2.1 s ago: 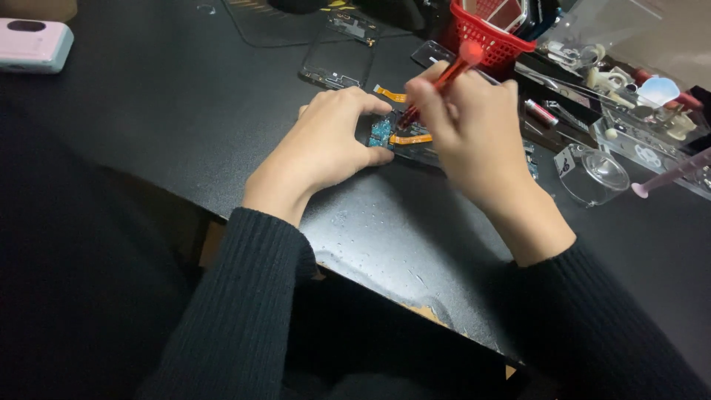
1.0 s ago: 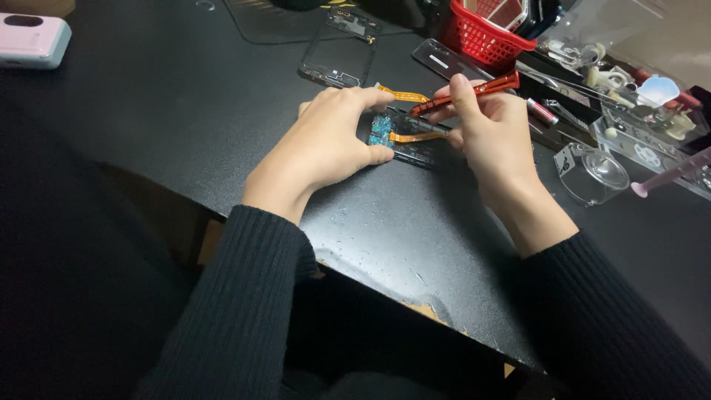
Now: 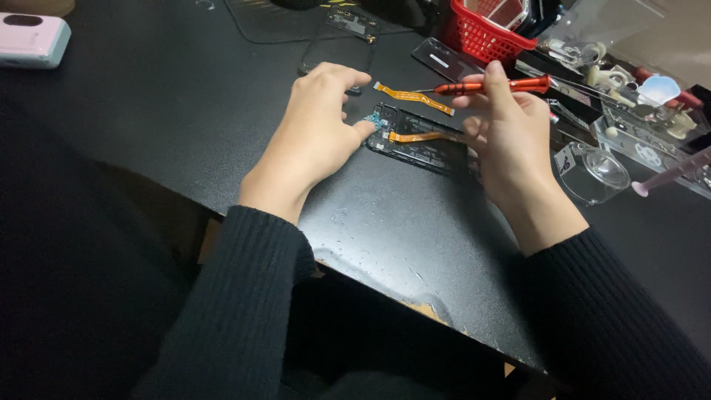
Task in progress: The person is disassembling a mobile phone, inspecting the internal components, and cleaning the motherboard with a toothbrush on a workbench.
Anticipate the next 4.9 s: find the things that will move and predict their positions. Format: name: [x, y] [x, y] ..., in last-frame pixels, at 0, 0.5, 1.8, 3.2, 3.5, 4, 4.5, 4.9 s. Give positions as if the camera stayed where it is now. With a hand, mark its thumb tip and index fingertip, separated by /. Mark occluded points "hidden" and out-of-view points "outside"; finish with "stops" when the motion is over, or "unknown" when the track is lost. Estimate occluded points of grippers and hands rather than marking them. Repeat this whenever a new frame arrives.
red precision screwdriver: [480, 87] [487, 78] [483, 116] [504, 85] [503, 85] [492, 93] [485, 95] [493, 95]
black phone chassis: [424, 141] [424, 141] [427, 140] [437, 113] [434, 114] [433, 92] [437, 91] [440, 93]
small blue circuit board: [373, 121] [342, 108] hidden hidden hidden hidden hidden hidden
orange flex cable: [425, 136] [425, 136] [425, 136] [438, 118] [437, 117] [408, 109] [417, 105] [451, 77]
left hand: [371, 127]/[369, 78] [350, 102]/[352, 76] [364, 115]/[374, 108] [402, 88]/[398, 118] [396, 86]/[385, 120] [406, 77]/[396, 99] [414, 73]/[401, 104] [411, 76]/[395, 106]
right hand: [493, 61]/[465, 80] [483, 57]/[462, 58] [426, 171]/[477, 129] [413, 158]/[483, 105] [411, 133]/[483, 109] [406, 113]/[471, 119] [419, 110]/[462, 118] [431, 105]/[468, 121]

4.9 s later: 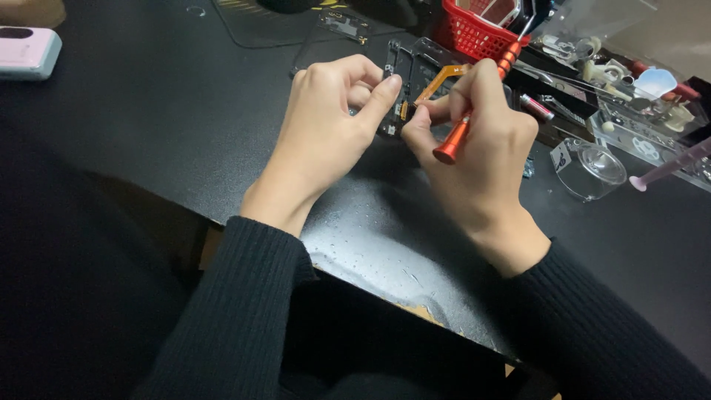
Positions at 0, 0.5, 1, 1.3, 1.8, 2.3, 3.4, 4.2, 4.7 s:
red precision screwdriver: [484, 94] [515, 111] [588, 98] [548, 78] [481, 54] [473, 78] [613, 91] [621, 85] [641, 82]
black phone chassis: [431, 94] [427, 109] [427, 144] [427, 148] [426, 151] [424, 152] [438, 160] stops
orange flex cable: [440, 78] [446, 95] [483, 54] [451, 52] [402, 74] [415, 74] stops
left hand: [402, 78]/[387, 108] [391, 82]/[383, 117] [374, 110]/[361, 148] [377, 113]/[370, 143] [373, 113]/[365, 141] [368, 121]/[363, 126] [416, 175]/[379, 69] [418, 173]/[380, 78] [417, 171]/[384, 83]
right hand: [423, 106]/[459, 121] [466, 89]/[502, 105] [534, 72]/[566, 97] [491, 63]/[529, 78] [438, 78]/[468, 83] [445, 106]/[454, 101] [592, 64]/[576, 116] [581, 66]/[581, 81] [618, 53]/[595, 70]

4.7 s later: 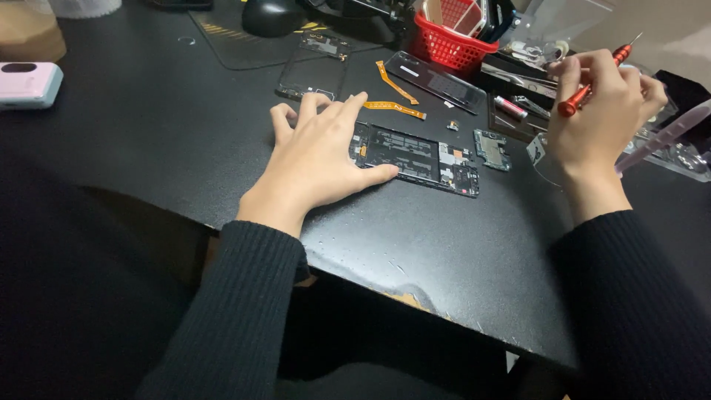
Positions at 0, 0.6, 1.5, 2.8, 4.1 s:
red precision screwdriver: [599, 77] [521, 113] [519, 95] [469, 112] [470, 109]
phone motherboard: [491, 150] [485, 146] [456, 106] [406, 130] [406, 134]
left hand: [400, 171]/[363, 94] [400, 170]/[364, 94] [424, 106]/[417, 109] [401, 113]/[407, 131] [399, 116]/[410, 130]
right hand: [574, 52]/[557, 69] [469, 134]/[507, 128] [447, 125]/[502, 112] [426, 126]/[464, 146] [424, 125]/[460, 139]

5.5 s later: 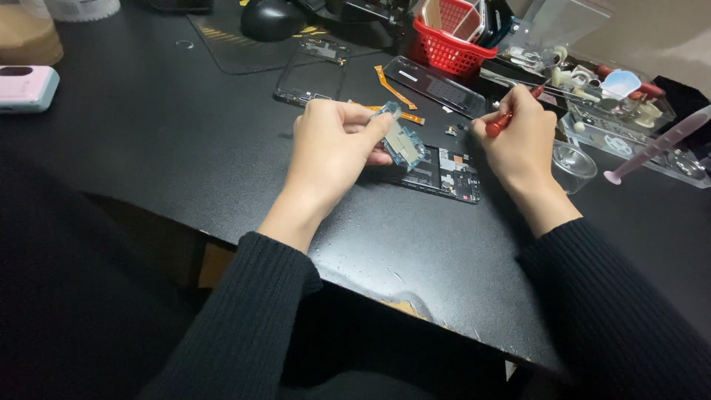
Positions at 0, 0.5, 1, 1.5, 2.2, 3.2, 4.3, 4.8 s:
red precision screwdriver: [515, 110] [474, 128] [489, 115] [484, 112] [485, 109] [445, 123] [430, 126] [423, 127]
phone motherboard: [401, 139] [402, 137] [399, 117] [400, 99] [408, 92] [375, 107] [364, 113] [362, 113]
blue-backed camera module: hidden [400, 106] [400, 116] [400, 125] [398, 126] [375, 141] hidden hidden
left hand: [388, 116]/[383, 118] [388, 97]/[402, 120] [392, 92]/[412, 113] [391, 106]/[392, 97] [391, 109]/[392, 99] [375, 111]/[344, 133] [363, 118]/[359, 146] [362, 119]/[354, 146]
right hand: [480, 126]/[498, 120] [417, 116]/[460, 127] [414, 123]/[471, 149] [417, 120]/[469, 141] [412, 127]/[471, 115] [389, 143]/[433, 155] [377, 150]/[422, 150] [378, 150]/[413, 156]

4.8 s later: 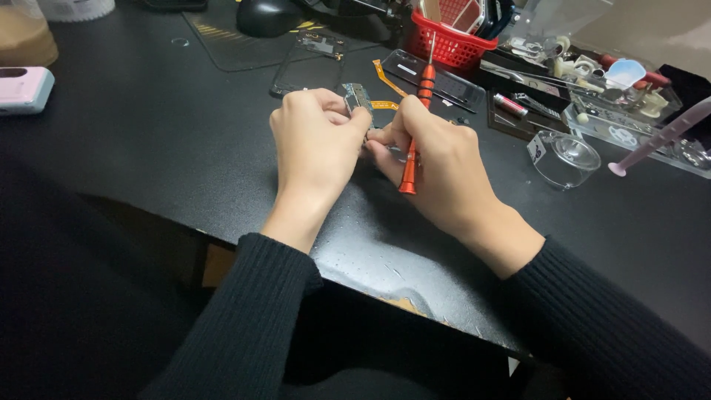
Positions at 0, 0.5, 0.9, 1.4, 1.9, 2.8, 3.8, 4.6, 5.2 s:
red precision screwdriver: [420, 120] [423, 123] [458, 107] [455, 113] [448, 117] [444, 116] [455, 110] [458, 109] [467, 117]
phone motherboard: [358, 107] [357, 106] [366, 102] [387, 100] [383, 105] [387, 107] [384, 102] [388, 101] [391, 89]
left hand: [357, 113]/[350, 141] [360, 112]/[354, 133] [367, 103]/[362, 125] [386, 103]/[388, 107] [385, 106]/[385, 108] [383, 109]/[386, 109] [383, 104]/[386, 107] [383, 104]/[389, 103] [387, 93]/[393, 95]
right hand: [375, 144]/[410, 150] [378, 140]/[413, 153] [393, 120]/[446, 122] [392, 129]/[447, 117] [390, 133]/[444, 118] [390, 137]/[440, 119] [392, 135]/[447, 114] [395, 136]/[450, 116] [397, 123]/[456, 115]

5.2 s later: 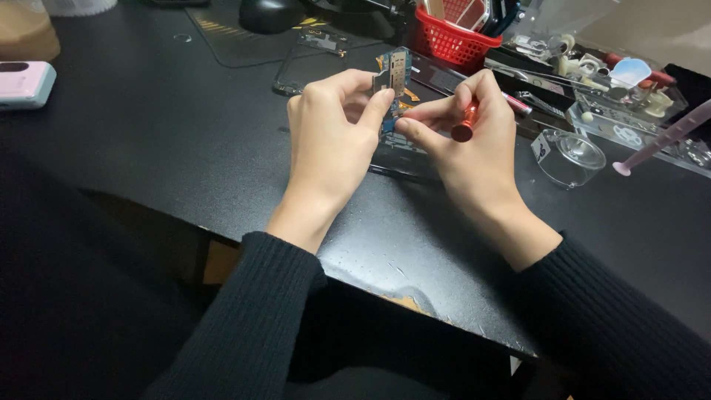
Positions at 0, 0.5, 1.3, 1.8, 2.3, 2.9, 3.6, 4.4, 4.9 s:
red precision screwdriver: [470, 114] [481, 118] [464, 111] [468, 93] [478, 90] [533, 88] [520, 102] [486, 121] [507, 116]
phone motherboard: [393, 86] [398, 86] [393, 88] [386, 88] [374, 83] [369, 85] [379, 84] [411, 95] [444, 88]
blue-backed camera module: [389, 126] [392, 127] [390, 127] [392, 126] [403, 114] [474, 121] [470, 126] hidden hidden
left hand: [390, 89]/[396, 92] [399, 94]/[397, 99] [391, 91]/[393, 94] [387, 90]/[386, 101] [373, 84]/[376, 94] [368, 84]/[367, 90] [361, 77]/[380, 75] [393, 100]/[414, 83] [385, 100]/[403, 83]
right hand: [399, 120]/[459, 112] [404, 116]/[464, 117] [401, 121]/[456, 111] [396, 131]/[452, 114] [414, 115]/[461, 104] [494, 124]/[513, 100] [492, 144]/[504, 121] [426, 109]/[470, 120] [460, 93]/[494, 112]

